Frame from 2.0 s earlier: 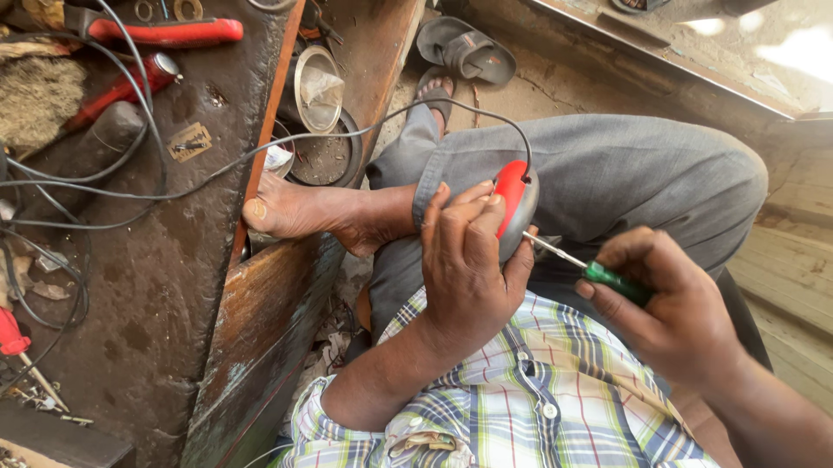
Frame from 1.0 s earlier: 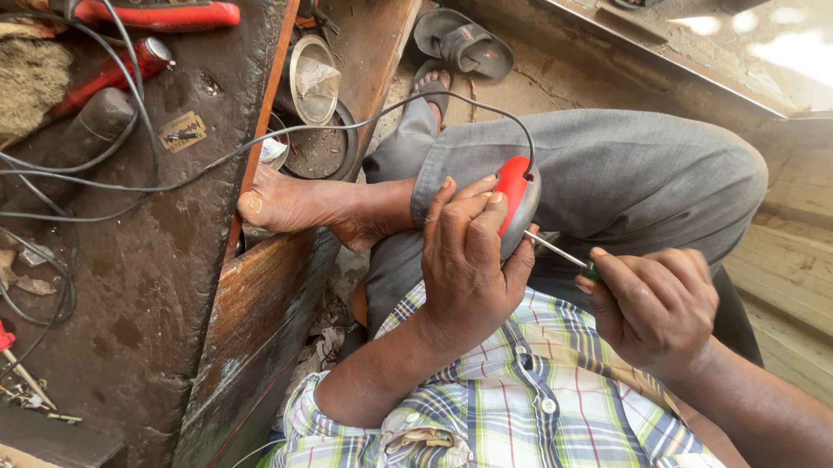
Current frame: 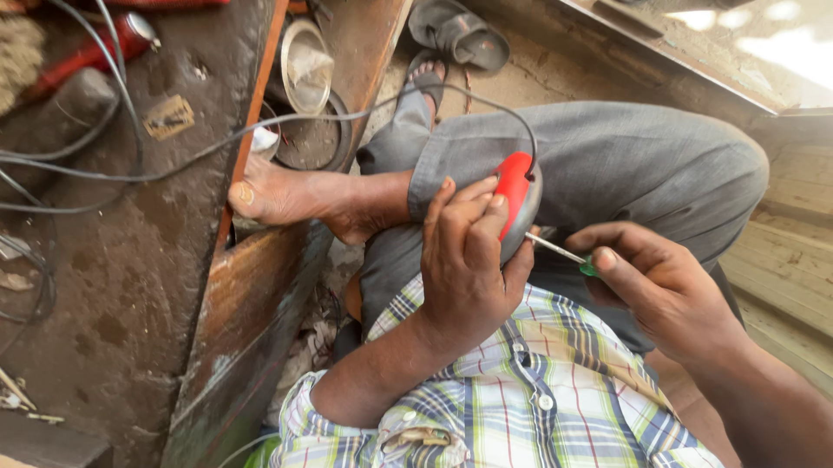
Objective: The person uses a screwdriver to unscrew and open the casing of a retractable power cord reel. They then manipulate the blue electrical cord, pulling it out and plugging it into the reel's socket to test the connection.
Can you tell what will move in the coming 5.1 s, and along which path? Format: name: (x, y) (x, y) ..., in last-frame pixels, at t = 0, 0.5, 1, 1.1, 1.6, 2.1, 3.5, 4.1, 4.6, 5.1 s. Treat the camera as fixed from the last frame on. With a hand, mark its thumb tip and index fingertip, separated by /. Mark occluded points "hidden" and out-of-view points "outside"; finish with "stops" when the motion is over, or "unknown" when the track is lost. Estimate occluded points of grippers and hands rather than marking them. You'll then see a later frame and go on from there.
red and grey cord reel: (514, 205) (511, 205) (512, 208) (513, 208) (511, 207) (451, 207) (465, 244) (468, 244) (470, 237) (470, 233)
green-handled screwdriver: (587, 264) (583, 268) (591, 276) (587, 279) (589, 270) (568, 278) (529, 258) (524, 257) (529, 255) (529, 249)
left hand: (533, 233)/(503, 201) (531, 235)/(503, 202) (534, 238)/(500, 204) (534, 238)/(500, 204) (528, 239)/(497, 206) (451, 226)/(412, 196) (456, 243)/(435, 206) (462, 248)/(440, 205) (470, 249)/(446, 206) (474, 251)/(451, 204)
right hand: (595, 263)/(575, 254) (584, 272)/(587, 264) (584, 280)/(602, 264) (584, 281)/(599, 267) (591, 282)/(593, 272) (570, 291)/(580, 268) (534, 282)/(539, 261) (537, 289)/(529, 256) (547, 288)/(536, 249) (537, 260)/(539, 246)

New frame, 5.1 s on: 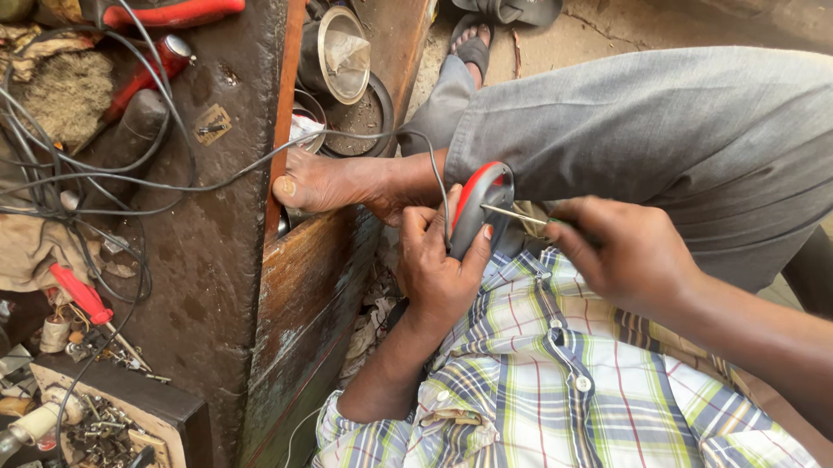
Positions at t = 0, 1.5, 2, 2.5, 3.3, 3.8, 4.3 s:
right hand: (555, 236)/(560, 220) (549, 254)/(567, 235) (561, 225)/(551, 236) (540, 242)/(554, 226) (545, 229)/(555, 235) (546, 238)/(553, 222) (544, 240)/(545, 219)

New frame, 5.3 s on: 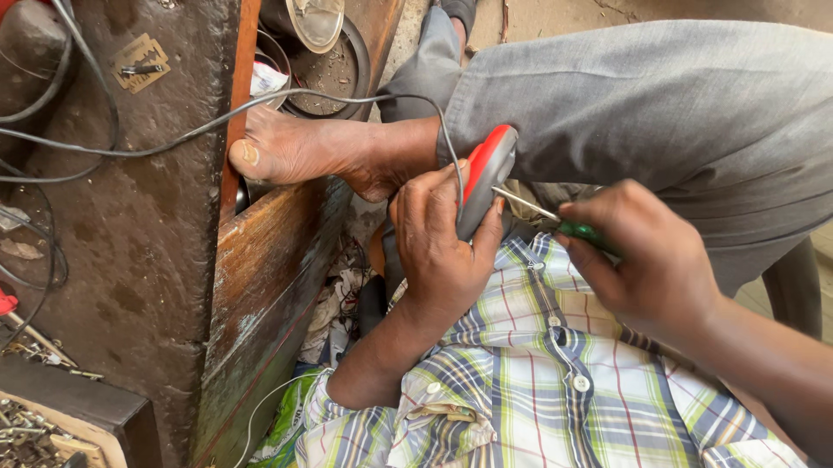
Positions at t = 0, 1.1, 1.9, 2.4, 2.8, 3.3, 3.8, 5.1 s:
red and grey cord reel: (485, 179) (487, 180) (481, 179) (483, 178) (481, 176) (480, 188) (453, 282) (421, 312)
green-handled screwdriver: (561, 222) (561, 220) (545, 214) (562, 225) (533, 217) (558, 234) (628, 253) (504, 235)
left hand: (499, 205)/(464, 163) (499, 207)/(462, 169) (496, 206)/(459, 171) (494, 207)/(459, 172) (492, 206)/(455, 172) (489, 213)/(453, 178) (393, 292)/(369, 237) (440, 339)/(397, 299)
right hand: (562, 241)/(566, 212) (580, 241)/(550, 212) (565, 230)/(549, 208) (566, 219)/(547, 216) (547, 243)/(535, 218) (561, 220)/(545, 218) (606, 277)/(596, 227) (479, 272)/(490, 206)

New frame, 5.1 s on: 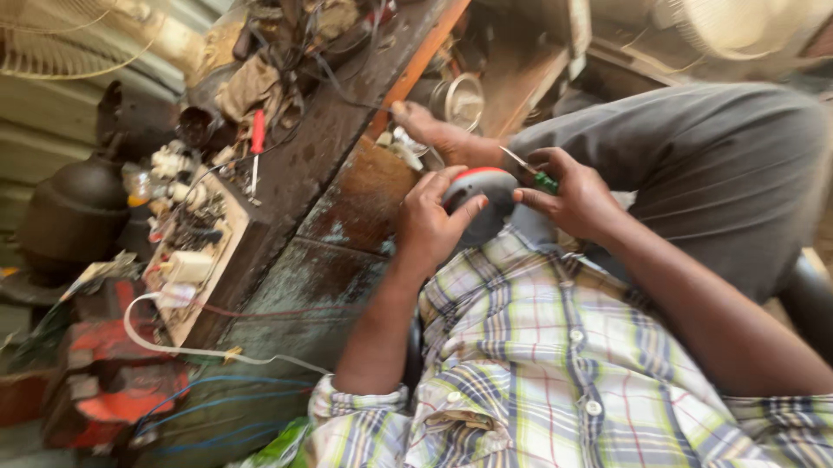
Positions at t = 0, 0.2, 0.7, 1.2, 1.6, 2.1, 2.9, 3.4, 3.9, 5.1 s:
red and grey cord reel: (479, 205) (470, 201) (467, 190) (474, 186) (469, 186) (472, 186) (474, 193) (472, 190) (452, 195) (436, 204)
green-handled screwdriver: (538, 175) (534, 180) (493, 188) (494, 184) (490, 183) (505, 182) (501, 187) (500, 183) (484, 197) (467, 194)
left hand: (484, 198)/(465, 167) (469, 186)/(448, 167) (468, 175)/(444, 161) (472, 172)/(449, 160) (471, 175)/(445, 160) (475, 178)/(449, 159) (477, 178)/(454, 161) (476, 178)/(451, 160) (457, 187)/(431, 171) (442, 196)/(414, 190)
right hand: (520, 196)/(530, 159) (534, 199)/(526, 169) (498, 209)/(502, 198) (511, 214)/(497, 190) (509, 207)/(501, 178) (511, 196)/(513, 183) (497, 182)/(514, 174) (498, 188)/(513, 185) (494, 204)/(490, 194) (474, 195)/(478, 187)

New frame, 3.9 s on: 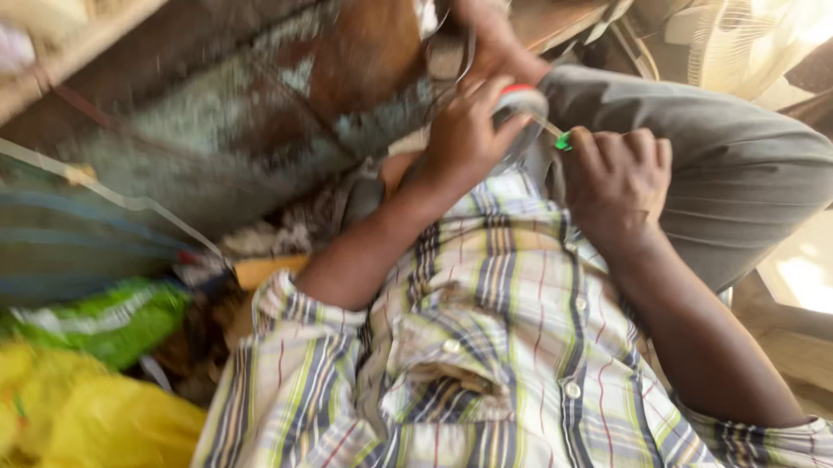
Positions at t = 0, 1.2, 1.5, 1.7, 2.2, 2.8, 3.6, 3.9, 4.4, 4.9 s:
red and grey cord reel: (517, 117) (502, 117) (520, 111) (517, 114) (510, 112) (515, 113) (510, 117) (504, 120) (504, 121) (499, 125)
green-handled screwdriver: (561, 139) (548, 125) (574, 130) (561, 133) (558, 130) (561, 139) (555, 145) (545, 142) (535, 137) (557, 147)
left hand: (530, 111)/(512, 75) (515, 111)/(488, 85) (531, 113)/(502, 89) (531, 117)/(502, 90) (526, 115)/(495, 89) (528, 119)/(500, 91) (522, 123)/(493, 94) (515, 122)/(486, 99) (517, 125)/(487, 101) (501, 124)/(477, 94)
right hand: (564, 153)/(574, 139) (556, 131)/(566, 124) (572, 142)/(583, 122) (562, 147)/(577, 138) (556, 142)/(572, 128) (559, 154)/(567, 139) (553, 156)/(562, 135) (555, 168)/(532, 138) (547, 161)/(533, 139) (567, 147)/(559, 143)

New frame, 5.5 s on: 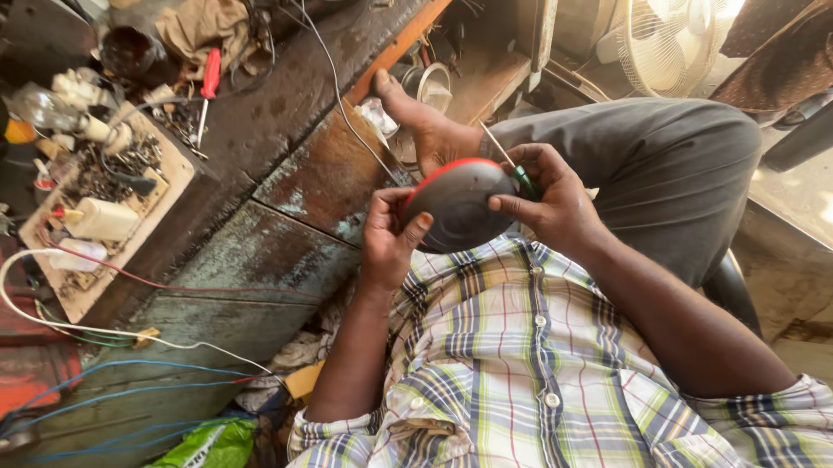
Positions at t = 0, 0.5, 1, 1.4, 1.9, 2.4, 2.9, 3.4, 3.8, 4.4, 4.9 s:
red and grey cord reel: (459, 205) (469, 210) (472, 205) (474, 204) (475, 202) (476, 202) (468, 201) (459, 197) (454, 195) (450, 201) (444, 196)
green-handled screwdriver: (517, 170) (524, 181) (505, 202) (510, 200) (506, 200) (505, 201) (505, 208) (498, 199) (495, 198) (489, 204) (486, 198)
left hand: (429, 215)/(415, 188) (472, 191)/(459, 167) (477, 195)/(461, 167) (481, 193)/(462, 164) (485, 196)/(465, 167) (484, 199)/(462, 169) (477, 202)/(451, 173) (466, 195)/(438, 171) (463, 195)/(434, 172) (460, 201)/(432, 178) (455, 194)/(426, 173)
right hand: (494, 203)/(505, 161) (516, 204)/(519, 175) (514, 226)/(505, 203) (521, 230)/(508, 204) (517, 233)/(502, 208) (520, 231)/(504, 202) (506, 208)/(507, 205) (497, 210)/(506, 200) (497, 207)/(499, 190) (484, 211)/(488, 203) (482, 201)/(487, 196)

